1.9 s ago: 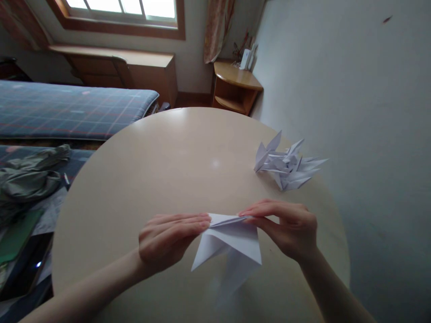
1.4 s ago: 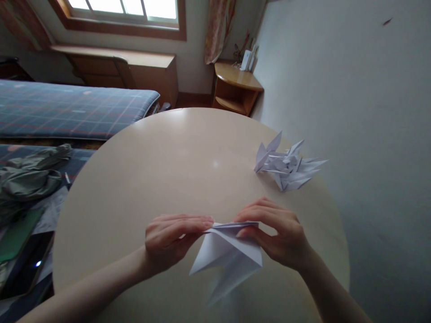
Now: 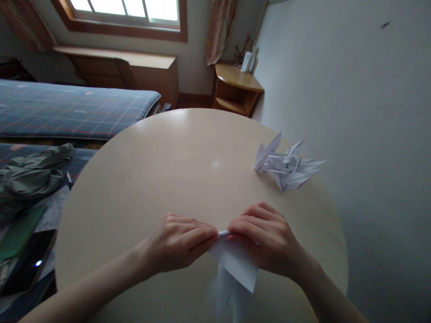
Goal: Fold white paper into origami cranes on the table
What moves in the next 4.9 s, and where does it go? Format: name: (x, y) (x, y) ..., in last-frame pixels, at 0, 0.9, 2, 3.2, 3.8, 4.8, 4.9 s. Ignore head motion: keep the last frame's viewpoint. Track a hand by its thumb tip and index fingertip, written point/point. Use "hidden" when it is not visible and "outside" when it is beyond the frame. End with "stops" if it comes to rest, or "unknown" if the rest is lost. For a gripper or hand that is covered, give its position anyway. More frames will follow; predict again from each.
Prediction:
white origami paper sheet: (233, 257) (221, 224) (214, 211) (214, 210) (215, 210) stops
left hand: (215, 237)/(219, 237) (185, 191)/(213, 195) (206, 215)/(209, 201) (204, 215)/(213, 195) (206, 215)/(213, 196) (209, 220)/(213, 194) (209, 220)/(213, 194)
right hand: (232, 229)/(231, 236) (242, 206)/(241, 206) (219, 218)/(216, 194) (220, 208)/(216, 192) (221, 224)/(216, 191) (236, 245)/(214, 228) (237, 249)/(216, 231)

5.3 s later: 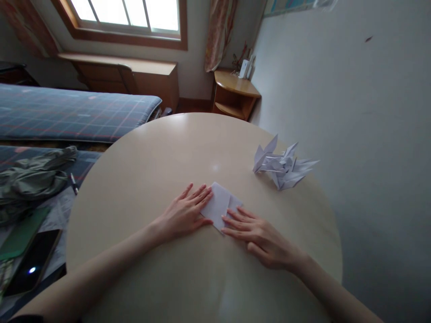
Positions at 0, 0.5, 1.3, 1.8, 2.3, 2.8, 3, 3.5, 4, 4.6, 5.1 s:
white origami paper sheet: (219, 206) (219, 206) (218, 223) (221, 221) (219, 216) (210, 206) (216, 206) (230, 214) (227, 219) (227, 218) (241, 213)
left hand: (213, 222)/(216, 194) (206, 208)/(213, 190) (197, 209)/(206, 210) (201, 216)/(207, 211) (201, 208)/(206, 200) (203, 198)/(201, 189) (207, 205)/(199, 190) (204, 211)/(205, 187) (201, 214)/(204, 190) (197, 204)/(202, 195) (198, 207)/(205, 203)
right hand: (243, 244)/(220, 232) (234, 203)/(224, 181) (227, 200)/(223, 200) (230, 198)/(226, 189) (241, 205)/(241, 202) (216, 237)/(213, 213) (238, 208)/(231, 203) (262, 182)/(266, 173) (251, 185)/(255, 178) (251, 185)/(251, 179) (260, 187)/(253, 187)

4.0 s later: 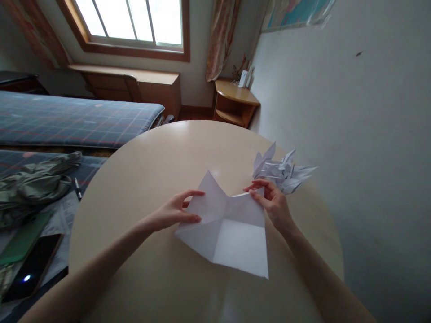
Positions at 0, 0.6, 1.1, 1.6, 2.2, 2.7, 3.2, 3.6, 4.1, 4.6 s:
white origami paper sheet: (226, 224) (226, 223) (240, 218) (239, 207) (239, 215) (238, 215) (239, 215) (235, 206) (234, 199) (230, 199)
left hand: (201, 219)/(204, 195) (197, 209)/(203, 200) (198, 212)/(205, 208) (212, 232)/(211, 233) (210, 241)/(213, 230) (214, 247)/(220, 230) (213, 256)/(219, 221) (201, 222)/(209, 206) (200, 213)/(203, 202) (202, 220)/(202, 207)
right hand: (250, 191)/(253, 184) (250, 191)/(250, 184) (258, 192)/(252, 193) (245, 243)/(226, 223) (261, 243)/(246, 238) (267, 235)/(248, 233) (267, 231)/(251, 225) (264, 228)/(252, 224) (258, 226)/(253, 227) (250, 222)/(242, 223)

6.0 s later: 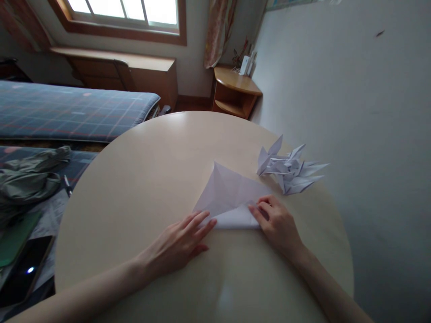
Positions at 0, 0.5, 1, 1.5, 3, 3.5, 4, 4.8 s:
left hand: (206, 245)/(215, 222) (212, 255)/(218, 225) (214, 252)/(218, 230) (213, 252)/(218, 233) (196, 227)/(206, 216) (195, 229)/(209, 218) (197, 228)/(209, 218) (198, 227)/(210, 218)
right hand: (251, 206)/(255, 213) (251, 204)/(254, 211) (250, 205)/(255, 213) (251, 204)/(255, 212) (237, 235)/(225, 224) (239, 232)/(226, 221) (240, 232)/(226, 220) (245, 233)/(225, 219)

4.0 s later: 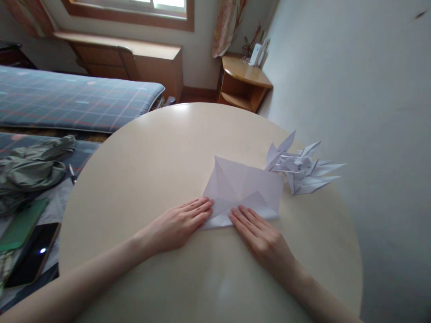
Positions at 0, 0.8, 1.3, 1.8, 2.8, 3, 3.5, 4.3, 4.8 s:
left hand: (199, 224)/(213, 214) (201, 223)/(213, 214) (218, 258)/(223, 225) (228, 259)/(230, 226) (202, 247)/(200, 225) (194, 247)/(195, 225) (193, 255)/(199, 228) stops

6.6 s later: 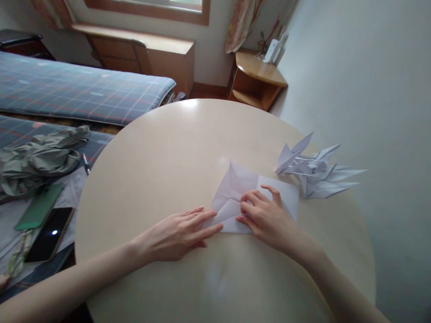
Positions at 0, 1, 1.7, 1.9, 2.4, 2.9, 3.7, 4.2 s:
left hand: (205, 240)/(221, 227) (207, 255)/(220, 230) (202, 261)/(204, 240) (207, 267)/(212, 248) (201, 267)/(209, 256) (202, 243)/(217, 223) (209, 263)/(218, 229) (207, 259)/(216, 229)

